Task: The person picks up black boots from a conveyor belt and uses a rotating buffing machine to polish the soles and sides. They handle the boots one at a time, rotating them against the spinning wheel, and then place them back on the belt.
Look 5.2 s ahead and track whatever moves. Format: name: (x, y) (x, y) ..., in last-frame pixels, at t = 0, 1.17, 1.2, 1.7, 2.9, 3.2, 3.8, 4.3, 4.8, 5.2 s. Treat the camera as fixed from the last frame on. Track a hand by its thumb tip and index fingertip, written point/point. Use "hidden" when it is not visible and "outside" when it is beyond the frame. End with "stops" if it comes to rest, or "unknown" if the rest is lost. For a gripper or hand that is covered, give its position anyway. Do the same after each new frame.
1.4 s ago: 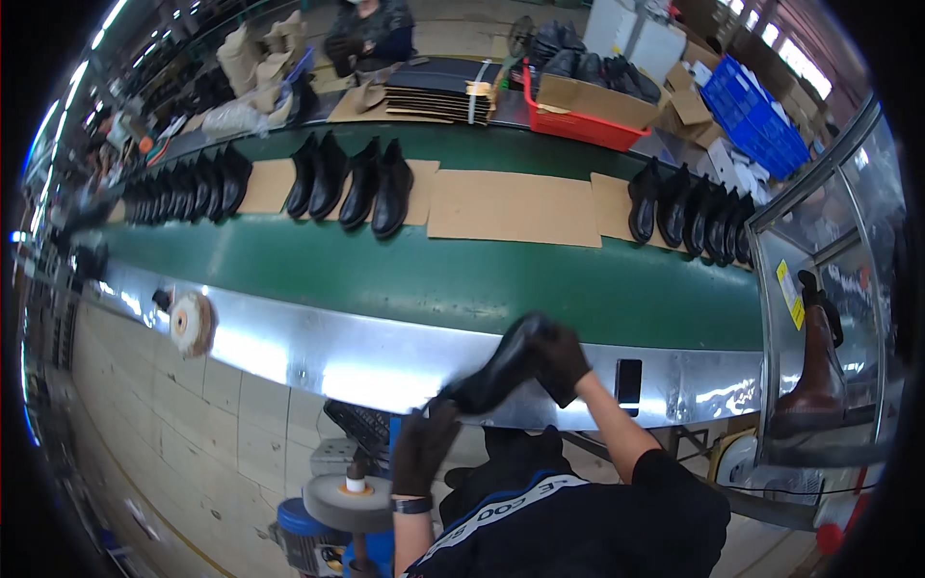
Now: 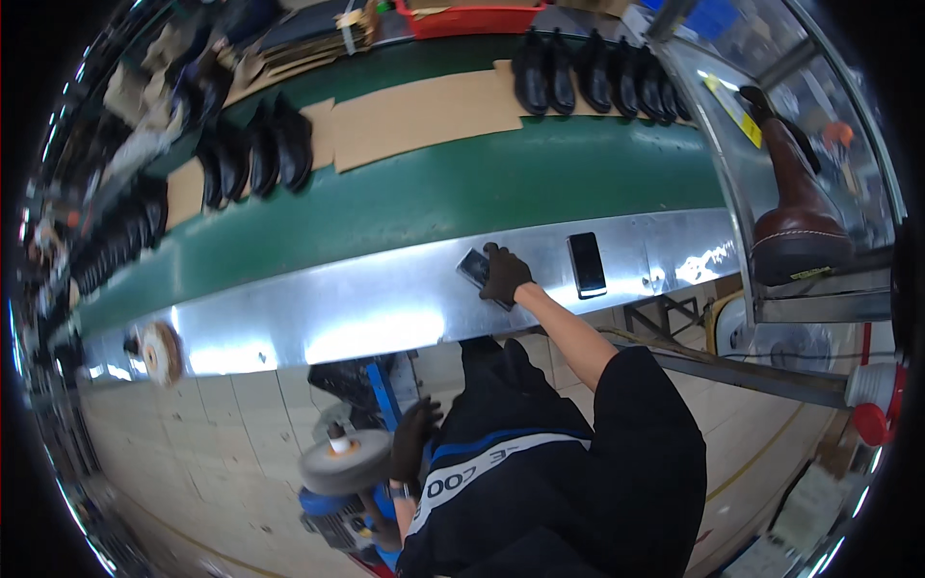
black polishing wax block: (481, 273) (414, 454) (413, 454) (400, 407) (494, 277) stops
black leather ankle boot: (292, 144) (292, 144) (292, 144) (292, 144) (292, 144) (292, 144) (298, 129) (330, 187) (447, 408) (459, 418)
left hand: (422, 412)/(429, 399) (450, 435)/(430, 430) (450, 436)/(431, 432) (418, 463)/(417, 444) (407, 399)/(404, 401) (410, 408)/(406, 409) (403, 417)/(399, 420) (346, 309)/(355, 291) (419, 427)/(403, 389) (407, 455)/(408, 423)
right hand: (484, 292)/(491, 256) (434, 456)/(407, 425) (434, 456)/(407, 426) (423, 414)/(405, 381) (643, 90)/(636, 92) (443, 128)/(443, 125) (283, 159)/(318, 129) (330, 238)/(324, 206) (491, 348)/(392, 385) (509, 407)/(486, 395)

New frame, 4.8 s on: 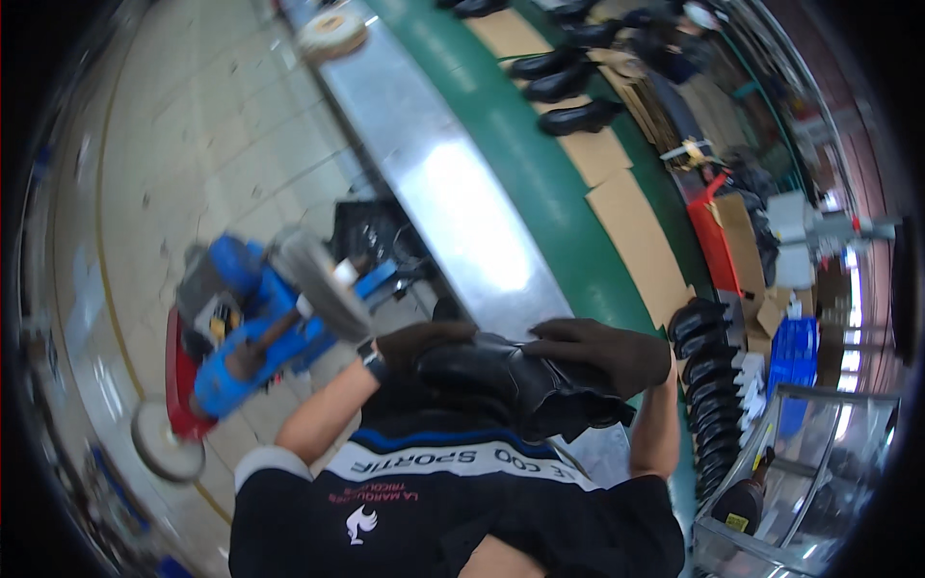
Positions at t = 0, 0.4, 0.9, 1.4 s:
black leather ankle boot: (520, 384) (452, 385) (409, 351) (433, 378)
left hand: (456, 361)/(477, 329) (358, 344)/(402, 334) (336, 304)/(378, 292) (340, 331)/(389, 324)
right hand: (592, 395)/(542, 335) (493, 425)/(481, 399) (409, 359)/(391, 354) (460, 423)/(457, 396)

